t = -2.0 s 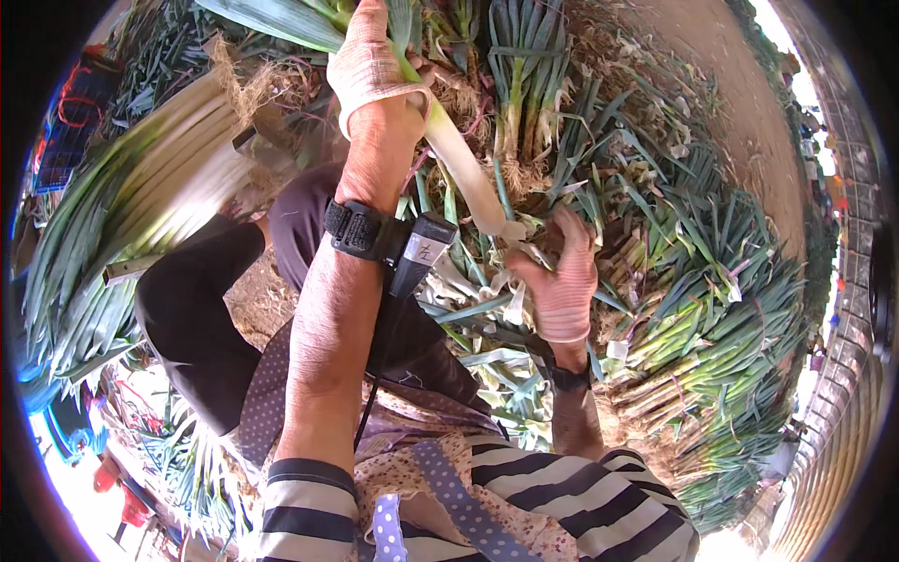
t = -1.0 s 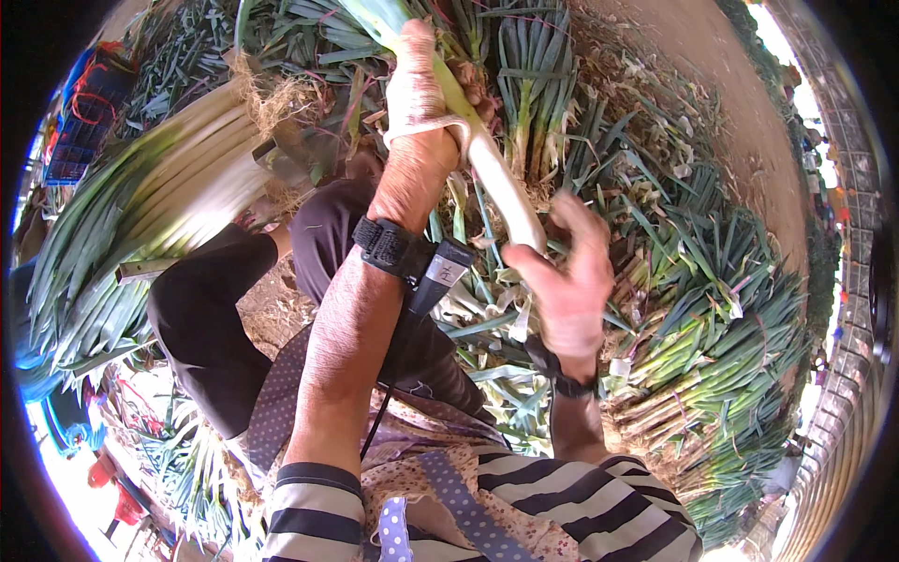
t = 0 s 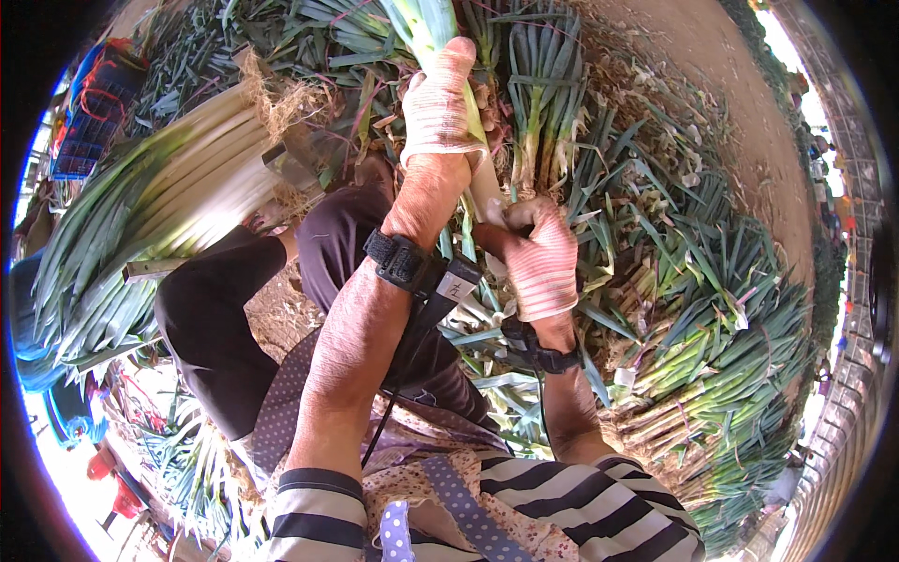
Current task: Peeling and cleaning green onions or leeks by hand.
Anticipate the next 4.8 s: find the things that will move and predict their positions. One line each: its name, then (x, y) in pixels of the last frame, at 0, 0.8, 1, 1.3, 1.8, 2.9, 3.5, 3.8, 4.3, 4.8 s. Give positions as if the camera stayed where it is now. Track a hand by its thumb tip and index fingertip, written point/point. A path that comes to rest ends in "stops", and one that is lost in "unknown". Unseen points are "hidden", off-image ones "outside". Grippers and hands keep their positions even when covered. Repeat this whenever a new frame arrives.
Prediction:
leek with white stalk and green leaves: (461, 96) (441, 91) (436, 89) (429, 93) (379, 59) (129, 141) (157, 198) (178, 181) (187, 170) hidden
left hand: (457, 41)/(468, 76) (436, 37)/(433, 63) (438, 36)/(422, 59) (442, 46)/(411, 56) (384, 24)/(386, 51) unknown
right hand: (477, 234)/(506, 220) (465, 246)/(486, 228) (468, 239)/(487, 218) (472, 249)/(473, 241) (583, 219)/(593, 195) (247, 143)/(237, 114) (272, 145)/(253, 133) (271, 134)/(253, 124) (434, 123)/(443, 116) (514, 257)/(526, 252)

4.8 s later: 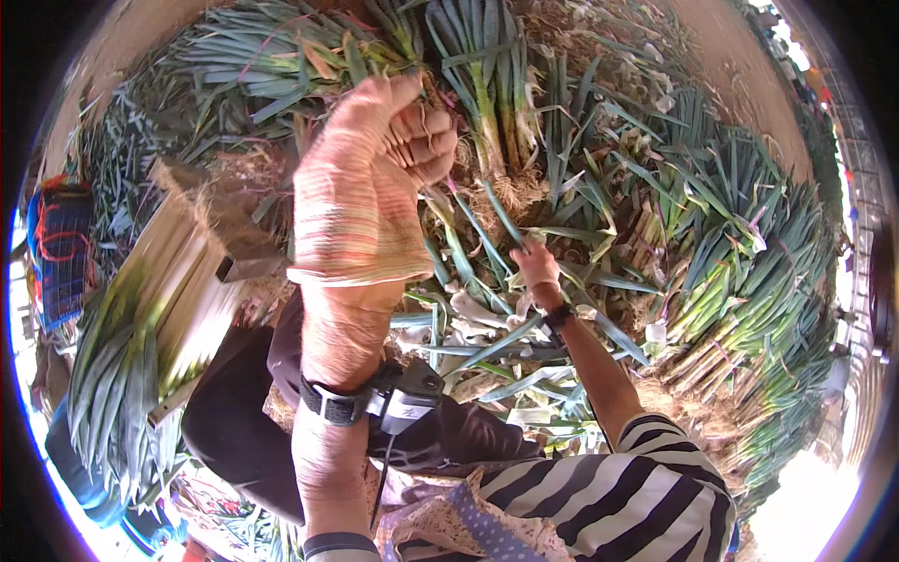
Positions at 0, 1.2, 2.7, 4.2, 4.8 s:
thick leek with bushy roots: (482, 98) (563, 137) (637, 40) (409, 159) (471, 137)
long green outer leek leaf: hidden hidden hidden (592, 325) (631, 206)
left hand: (370, 93)/(403, 71) (480, 104)/(480, 116) (352, 75)/(444, 69) (324, 89)/(397, 116) (377, 67)/(463, 102)
right hand: (511, 251)/(522, 240) (507, 275)/(514, 274) (480, 273)/(514, 221) (631, 380)/(601, 409) (647, 251)/(613, 217)

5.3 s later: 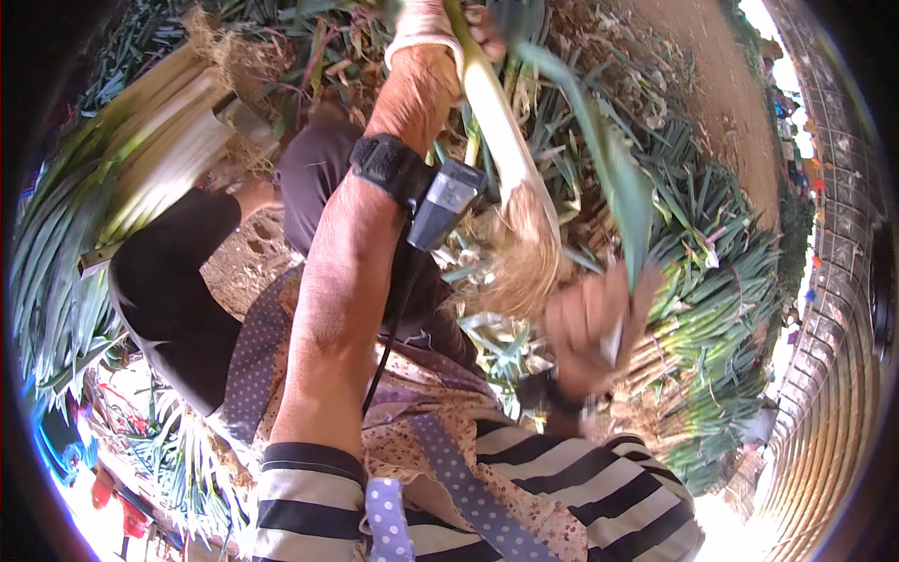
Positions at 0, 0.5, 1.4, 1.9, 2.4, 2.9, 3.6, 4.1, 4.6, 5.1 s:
thick leek with bushy roots: (464, 42) outside (469, 20) outside (439, 18) (437, 24) (435, 21) (435, 18) (450, 22) (489, 41)
left hand: outside outside (465, 9)/(478, 11) (517, 112)/(516, 89) outside outside outside outside outside outside/(541, 14)
right hand: (655, 292)/(620, 324) (537, 231)/(589, 185) (503, 212)/(536, 187) (554, 223)/(514, 183) (472, 201)/(461, 176) (526, 171)/(514, 138) (478, 159)/(472, 162) (504, 217)/(473, 181) (499, 170)/(475, 168) (513, 218)/(496, 205)

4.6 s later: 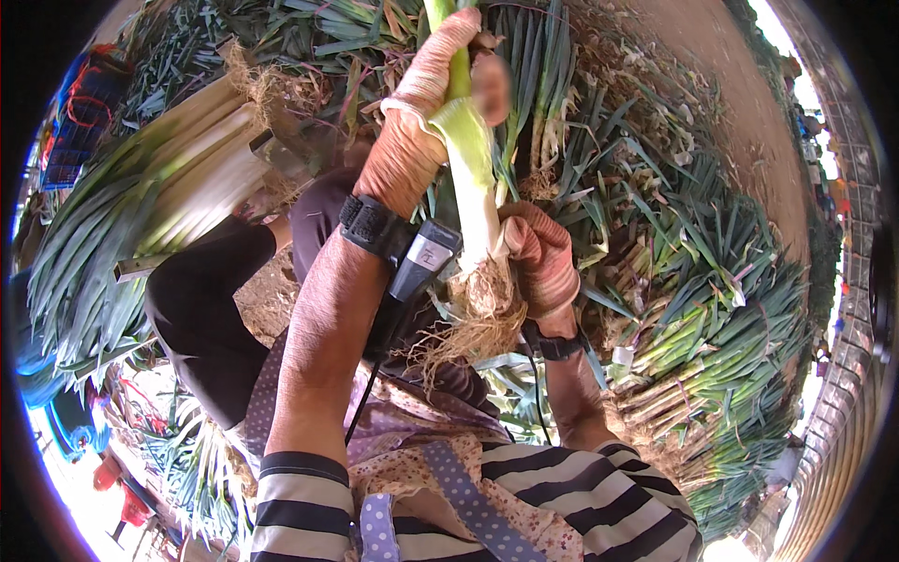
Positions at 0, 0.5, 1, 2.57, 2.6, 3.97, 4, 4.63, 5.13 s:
thick leek with bushy roots: (458, 77) (496, 94) (499, 92) (396, 86) (396, 86) (353, 59) (374, 58) (389, 69) (423, 75)
left hand: (475, 16)/(490, 49) (522, 34)/(546, 63) (532, 49)/(537, 79) (393, 6)/(395, 21) (394, 7)/(396, 22) outside outside/(341, 2) (386, 1)/(389, 11) (441, 9)/(438, 30)
right hand: (508, 222)/(489, 218) (523, 267)/(511, 253) (526, 287)/(497, 256) (495, 232)/(496, 241) (497, 231)/(498, 240) (527, 378)/(528, 365) (538, 376)/(545, 361) (495, 229)/(498, 218) (524, 190)/(543, 153)

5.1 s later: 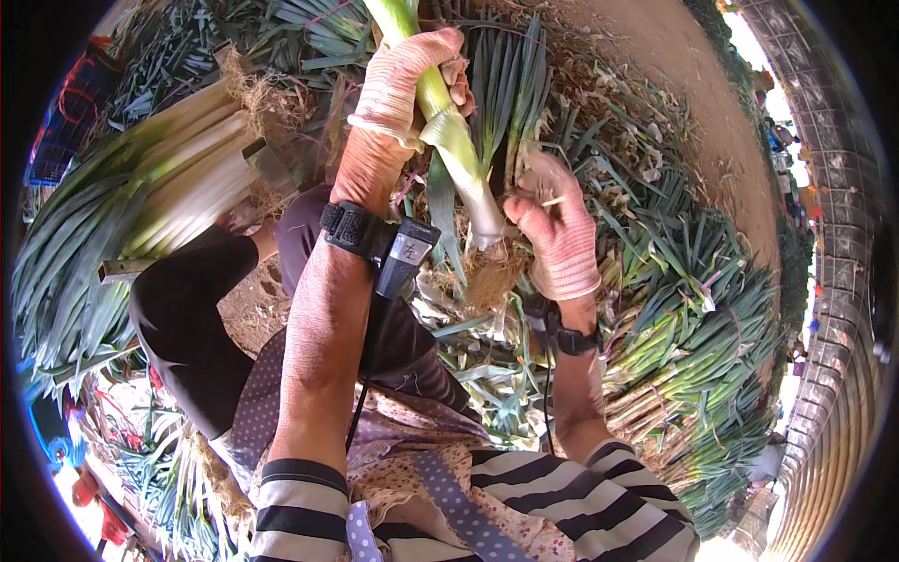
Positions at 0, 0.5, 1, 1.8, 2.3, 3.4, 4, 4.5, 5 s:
thick leek with bushy roots: (433, 91) (432, 91) (578, 95) (655, 102) (695, 108) (707, 84) (643, 63) (410, 52) (389, 62)
left hand: (456, 33)/(448, 52) (452, 35)/(454, 39) (529, 131)/(532, 130) (552, 197)/(565, 188) (581, 211)/(584, 184) (579, 177)/(578, 169) (539, 114)/(550, 126) (443, 12)/(453, 19) (404, 9)/(408, 33)
right hand: (514, 202)/(531, 169) (510, 223)/(505, 193) (554, 140)/(559, 136) (611, 124)/(637, 120) (646, 125)/(656, 121) (683, 116)/(657, 102) (586, 96)/(606, 81) (553, 185)/(535, 157) (456, 242)/(469, 198)

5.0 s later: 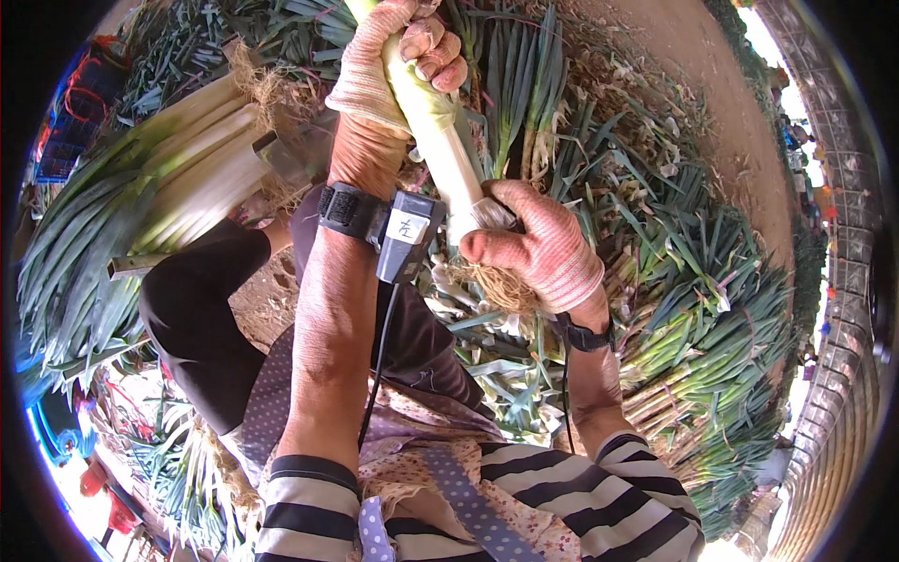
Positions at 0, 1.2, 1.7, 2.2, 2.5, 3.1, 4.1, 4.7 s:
thick leek with bushy roots: (400, 53) (411, 56) (463, 36) (447, 76) (466, 87) (448, 95) (397, 72) (461, 93)
left hand: outside/(419, 24) (436, 24)/(438, 33) (537, 121)/(543, 125) (460, 20)/(457, 29) (490, 45)/(476, 41) (463, 23)/(452, 32) outside/(418, 14) (461, 28)/(465, 50)
right hand: (471, 239)/(484, 194) (583, 291)/(624, 262) (538, 221)/(535, 203) (476, 278)/(519, 215) (488, 198)/(501, 175) (526, 339)/(531, 335) (518, 304)/(563, 250) (517, 345)/(531, 340)

